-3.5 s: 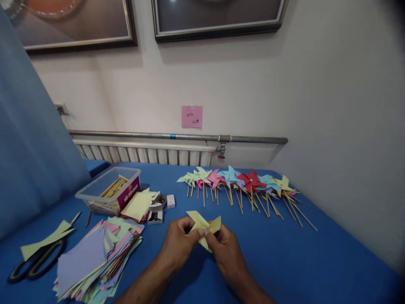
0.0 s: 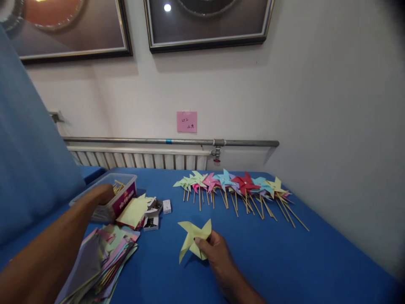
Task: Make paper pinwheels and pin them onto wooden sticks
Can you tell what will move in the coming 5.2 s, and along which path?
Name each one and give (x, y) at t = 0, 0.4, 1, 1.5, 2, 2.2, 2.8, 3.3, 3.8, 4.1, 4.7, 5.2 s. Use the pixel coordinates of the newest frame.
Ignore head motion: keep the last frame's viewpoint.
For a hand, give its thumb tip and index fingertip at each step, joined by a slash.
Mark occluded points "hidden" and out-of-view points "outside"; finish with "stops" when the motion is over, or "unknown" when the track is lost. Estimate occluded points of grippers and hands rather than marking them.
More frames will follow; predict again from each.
pale yellow paper pinwheel: (194, 239) (194, 238) (208, 224) (202, 230) (203, 230) (202, 230) (202, 232) (202, 231) (204, 229) (201, 232) stops
thin wooden stick: hidden hidden (179, 231) (177, 221) (174, 231) (186, 227) (188, 231) (190, 234) (186, 223) hidden hidden hidden
right hand: (192, 237)/(190, 232) (192, 236)/(190, 231) (207, 222)/(204, 219) (200, 226)/(198, 223) (198, 227)/(197, 224) (199, 228)/(198, 223) (199, 229)/(199, 222) (200, 228)/(198, 224) (201, 226)/(199, 223) (198, 230)/(199, 227) (197, 229)/(198, 224) (196, 230)/(199, 228)

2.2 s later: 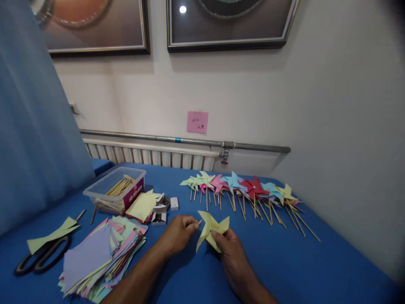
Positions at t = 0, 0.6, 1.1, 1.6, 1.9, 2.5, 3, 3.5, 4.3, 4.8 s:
left hand: (203, 224)/(199, 232) (204, 234)/(201, 239) (202, 233)/(202, 237) (200, 222)/(197, 227) (203, 233)/(202, 240) (201, 235)/(200, 241) stops

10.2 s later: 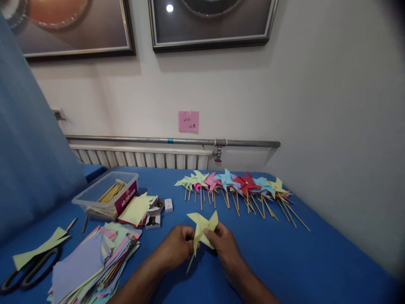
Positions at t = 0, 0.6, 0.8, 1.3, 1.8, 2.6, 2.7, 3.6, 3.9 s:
pale yellow paper pinwheel: (202, 230) (202, 230) (200, 222) (194, 213) (196, 211) stops
thin wooden stick: (192, 259) (194, 260) (194, 252) (194, 240) (194, 238) (195, 232) stops
left hand: (206, 243)/(196, 247) (202, 247)/(197, 248) (200, 239)/(196, 240) (200, 228)/(194, 231) (195, 228)/(192, 233) (195, 247)/(197, 257) (195, 247)/(197, 255) (193, 246)/(194, 248) (193, 246)/(195, 249)
right hand: (200, 227)/(201, 222) (202, 224)/(201, 223) (215, 213)/(210, 220) (193, 246)/(195, 252) (190, 243)/(195, 253) (190, 242)/(195, 253) stops

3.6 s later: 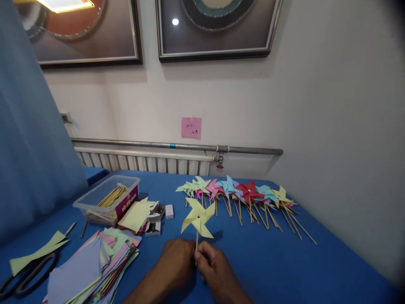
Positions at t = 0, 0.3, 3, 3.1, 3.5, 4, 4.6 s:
pale yellow paper pinwheel: (199, 217) (199, 217) hidden hidden (188, 225) (191, 224) (193, 222)
thin wooden stick: (197, 241) (197, 241) hidden hidden (191, 254) (192, 252) (193, 248)

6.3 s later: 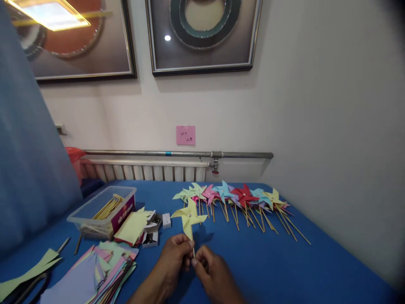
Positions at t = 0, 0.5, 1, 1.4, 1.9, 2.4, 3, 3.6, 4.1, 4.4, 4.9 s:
pale yellow paper pinwheel: (189, 216) (191, 216) (200, 207) (208, 190) (203, 192) stops
thin wooden stick: (193, 246) (195, 242) (204, 230) (209, 206) (206, 207) stops
left hand: (198, 240)/(190, 250) (198, 242)/(193, 247) (193, 257)/(196, 262) (194, 259)/(199, 263) (195, 261)/(199, 263) (193, 255)/(195, 262) (192, 261)/(194, 263) (185, 253)/(184, 255) (166, 240)/(168, 245) (89, 287)/(87, 278) (82, 295)/(84, 290)
right hand: (193, 259)/(195, 267) (195, 255)/(197, 265) (206, 237)/(204, 245) (211, 210)/(210, 215) (208, 210)/(209, 213) (192, 250)/(193, 264) (185, 268)/(185, 281) (190, 264)/(190, 275) (186, 265)/(188, 277) stops

